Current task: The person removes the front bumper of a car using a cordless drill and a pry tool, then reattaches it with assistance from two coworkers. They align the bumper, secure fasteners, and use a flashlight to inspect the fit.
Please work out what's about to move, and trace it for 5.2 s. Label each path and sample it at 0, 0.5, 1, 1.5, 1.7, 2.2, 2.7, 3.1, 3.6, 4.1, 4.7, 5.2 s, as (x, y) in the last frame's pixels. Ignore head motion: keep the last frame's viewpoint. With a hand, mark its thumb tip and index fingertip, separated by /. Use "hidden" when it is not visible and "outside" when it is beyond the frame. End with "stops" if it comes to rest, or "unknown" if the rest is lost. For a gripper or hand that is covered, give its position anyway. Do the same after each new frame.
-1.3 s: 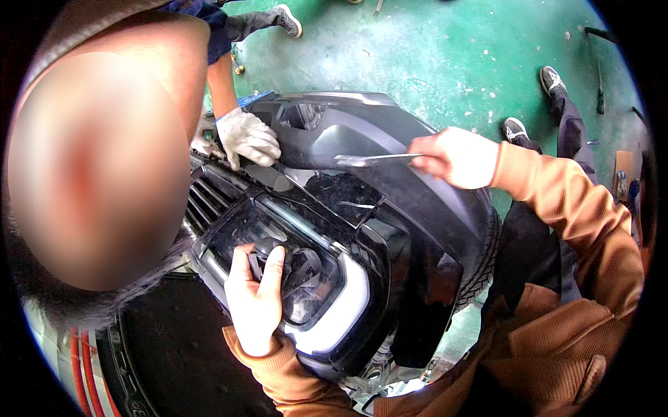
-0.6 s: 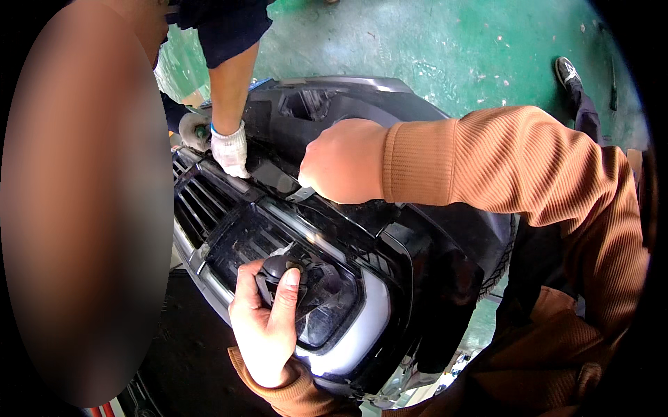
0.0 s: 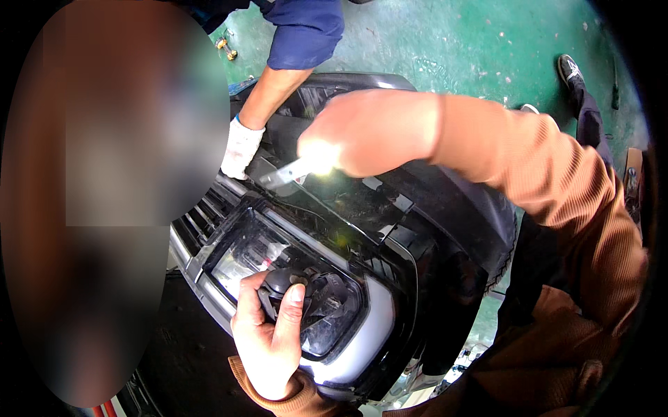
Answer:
metal forked pry tool: (297, 170) (375, 164) (381, 190) (388, 182) (395, 170) (413, 160) (502, 77) (492, 71) (366, 233) (372, 248) (375, 237) (375, 234)
black headlamp flashlight with strap: (286, 288) (294, 288) (306, 285) (316, 296) (318, 291) (300, 315) (448, 291) (419, 231) (413, 220) stops
left hand: (298, 287)/(280, 280) (310, 289)/(286, 277) (319, 292)/(291, 269) (333, 298)/(308, 289) (330, 293)/(306, 285) (316, 312)/(292, 303) (436, 292)/(429, 279) (425, 238)/(405, 234) (415, 223)/(396, 224) (408, 229)/(393, 228) (410, 221)/(394, 220) (409, 221)/(390, 224)
right hand: (348, 155)/(333, 157) (391, 210)/(398, 180) (399, 229)/(398, 189) (398, 224)/(404, 188) (400, 228)/(405, 185) (430, 186)/(434, 170) (512, 88)/(512, 90) (496, 83)/(496, 87) (381, 212)/(362, 233) (376, 231)/(366, 244) (379, 232)/(367, 243) (383, 231)/(371, 242)

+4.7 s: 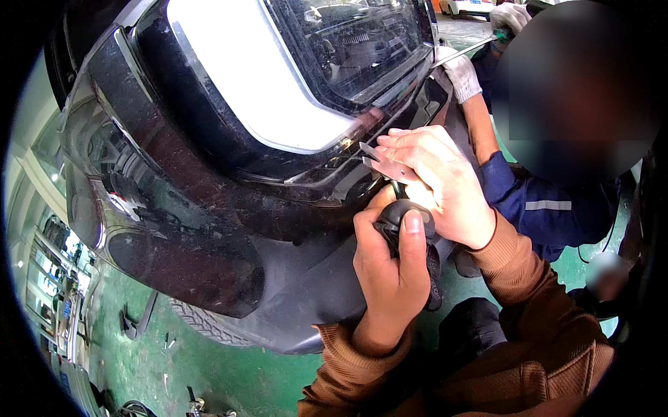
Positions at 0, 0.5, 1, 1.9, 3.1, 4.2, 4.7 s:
metal forked pry tool: (391, 169) (397, 169) (382, 151) (549, 212) (365, 104) (366, 114) (403, 125)
black headlamp flashlight with strap: (403, 223) (406, 224) (406, 216) (404, 222) (419, 222) (414, 225) (427, 213)
glossy black bumper trim panel: (417, 115) (417, 115) (417, 115) (417, 115) (417, 115) (405, 160) (423, 162)
left hand: (411, 217)/(392, 199) (418, 216)/(394, 192) (417, 207)/(393, 193) (423, 212)/(397, 203) (447, 212)/(407, 209) (433, 214)/(400, 208) (455, 204)/(418, 196)
right hand: (395, 176)/(387, 156) (395, 181)/(383, 162) (417, 173)/(392, 151) (512, 241)/(504, 215) outside (512, 44)/(444, 96) (566, 49)/(491, 80)

